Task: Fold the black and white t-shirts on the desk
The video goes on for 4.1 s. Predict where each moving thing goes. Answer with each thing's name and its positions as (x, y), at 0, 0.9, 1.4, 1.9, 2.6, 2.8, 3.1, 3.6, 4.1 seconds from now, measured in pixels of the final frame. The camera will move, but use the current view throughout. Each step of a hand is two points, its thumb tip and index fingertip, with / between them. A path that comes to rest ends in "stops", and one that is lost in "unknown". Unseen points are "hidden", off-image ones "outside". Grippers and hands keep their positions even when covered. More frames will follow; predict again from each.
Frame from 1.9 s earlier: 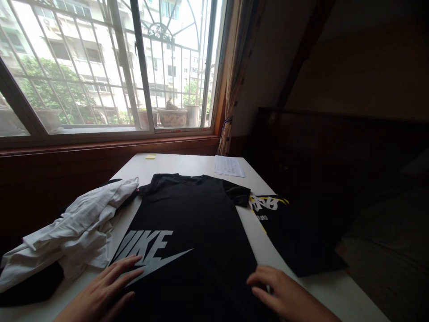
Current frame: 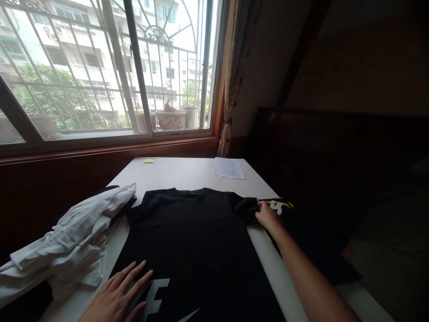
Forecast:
black Nike t-shirt: (189, 257) (192, 257) (195, 266) (196, 269) (193, 262) (192, 258) (192, 256) (194, 260) (195, 261)
left hand: (143, 301)/(154, 273) (173, 214)/(168, 203) (173, 235)/(170, 219) (179, 219)/(172, 207) unknown
right hand: (259, 213)/(259, 204) (216, 212)/(221, 202) (221, 223)/(225, 210) (223, 227)/(226, 214) (207, 208)/(213, 198) (211, 206)/(218, 197) (213, 206)/(219, 197) (253, 207)/(260, 203) (259, 207)/(262, 202)

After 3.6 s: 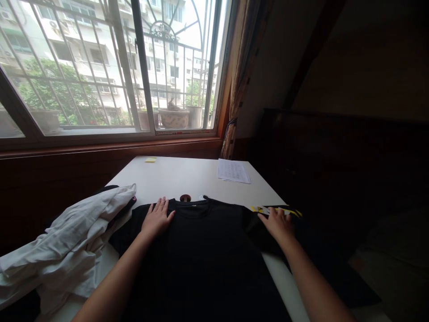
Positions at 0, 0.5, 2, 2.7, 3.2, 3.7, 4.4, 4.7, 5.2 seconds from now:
right hand: (259, 214)/(267, 210) (265, 214)/(269, 209) (257, 253)/(251, 244) (262, 253)/(255, 248) (263, 254)/(255, 248) (263, 254)/(253, 249) (255, 255)/(258, 260) (259, 248)/(256, 249) (252, 258)/(256, 263)

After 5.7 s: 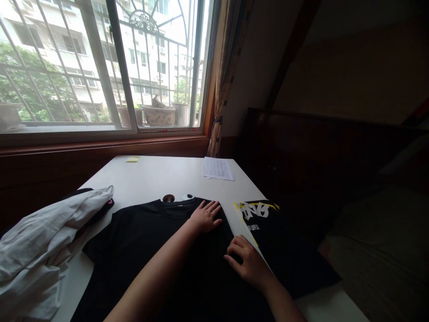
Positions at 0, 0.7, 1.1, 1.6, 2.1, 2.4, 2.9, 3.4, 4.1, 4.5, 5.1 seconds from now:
black Nike t-shirt: (171, 268) (175, 274) (169, 275) (169, 272) (171, 270) (172, 267) (170, 268) (174, 269) (179, 265) (180, 254) (179, 252)
left hand: (222, 221)/(223, 208) (150, 241)/(156, 223) (109, 235)/(112, 222) (100, 237)/(102, 222) (99, 235)/(101, 223) (93, 235)/(95, 224) (94, 242)/(102, 233) (155, 235)/(160, 218) (169, 215)/(166, 203) unknown
right hand: (229, 255)/(230, 257) (228, 249)/(231, 255) (210, 232)/(212, 237) (163, 231)/(163, 217) (164, 230)/(165, 216) unknown

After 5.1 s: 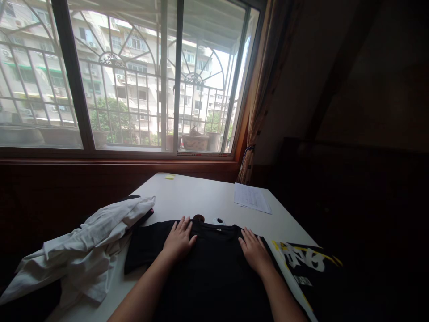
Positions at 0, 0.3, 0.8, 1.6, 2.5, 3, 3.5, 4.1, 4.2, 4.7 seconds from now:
black Nike t-shirt: (206, 283) (206, 284) (206, 286) (206, 287) (206, 292) (204, 295) (204, 296) (208, 296) (208, 296) (206, 299)
left hand: (197, 237)/(193, 223) (197, 236)/(196, 225) (197, 237)/(198, 227) (197, 238)/(198, 227) (189, 237)/(190, 225) (146, 240)/(150, 227) (147, 230)/(154, 217) (174, 266)/(189, 256) (164, 256)/(175, 245) (150, 274)/(148, 269)

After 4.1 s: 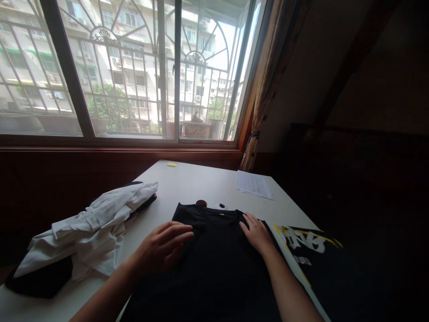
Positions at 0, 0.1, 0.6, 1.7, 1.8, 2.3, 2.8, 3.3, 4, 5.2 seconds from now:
black Nike t-shirt: (210, 272) (211, 272) (209, 274) (206, 271) (206, 269) (204, 266) (207, 268) (206, 268) (206, 267) (210, 261)
left hand: (178, 245)/(193, 236) (168, 236)/(179, 226) (155, 253)/(153, 248) (153, 248)/(150, 246) (151, 247)/(150, 246) (157, 243)/(152, 244) (157, 251)/(153, 248) (170, 243)/(175, 225) (174, 260)/(183, 235) (188, 254)/(192, 231)
right hand: (242, 223)/(243, 215) (242, 223)/(243, 215) (243, 223)/(242, 215) (176, 208)/(178, 200) (175, 207)/(175, 200) (171, 206)/(172, 201) (180, 208)/(180, 202) (177, 209)/(178, 203) (174, 208)/(174, 199) (176, 205)/(178, 198)

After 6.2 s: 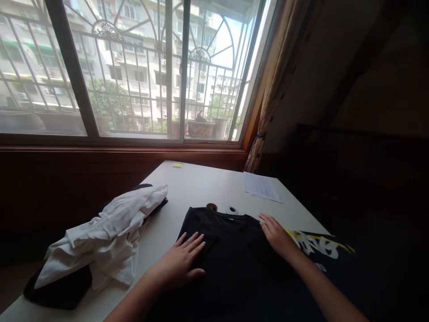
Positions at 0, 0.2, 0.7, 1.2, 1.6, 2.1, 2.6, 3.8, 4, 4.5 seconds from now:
black Nike t-shirt: (227, 274) (227, 276) (226, 279) (228, 278) (223, 270) (221, 263) (220, 260) (221, 260) (221, 261) hidden
left hand: (205, 276)/(209, 243) (204, 259)/(207, 241) (206, 236)/(204, 222) (203, 231)/(199, 216) (202, 222)/(196, 209) (203, 212)/(198, 201) (203, 208)/(199, 198) (208, 212)/(201, 198) unknown
right hand: (261, 224)/(256, 216) (268, 247)/(267, 233) (266, 251)/(269, 236) (257, 247)/(262, 233) (251, 234)/(256, 222) (247, 223)/(252, 213) unknown

